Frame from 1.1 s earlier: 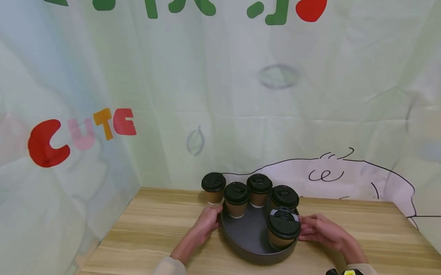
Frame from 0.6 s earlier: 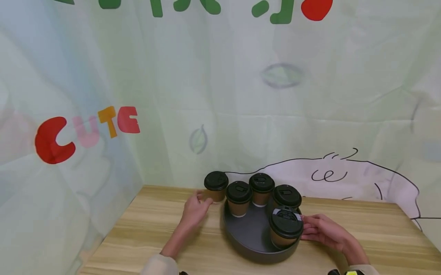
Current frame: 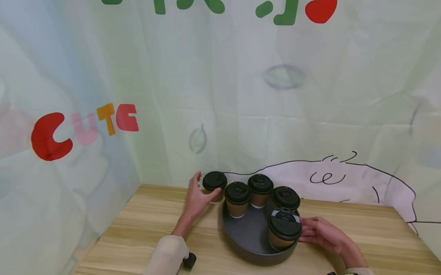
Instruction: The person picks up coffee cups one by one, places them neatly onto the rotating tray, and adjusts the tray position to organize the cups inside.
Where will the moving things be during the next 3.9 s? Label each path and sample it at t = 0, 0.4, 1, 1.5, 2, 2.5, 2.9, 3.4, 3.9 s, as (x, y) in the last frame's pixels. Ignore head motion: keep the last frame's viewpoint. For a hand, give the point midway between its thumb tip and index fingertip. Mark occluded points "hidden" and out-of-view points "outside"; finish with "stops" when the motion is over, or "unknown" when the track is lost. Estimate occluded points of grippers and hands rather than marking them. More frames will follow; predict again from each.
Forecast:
brown paper coffee cup with black lid: (215, 186) (215, 186) (214, 189) (211, 185) (209, 183) (238, 207) (247, 219) (252, 225) hidden
left hand: (202, 179) (207, 179) (207, 182) (206, 177) (205, 176) (235, 197) (244, 210) (247, 216) unknown

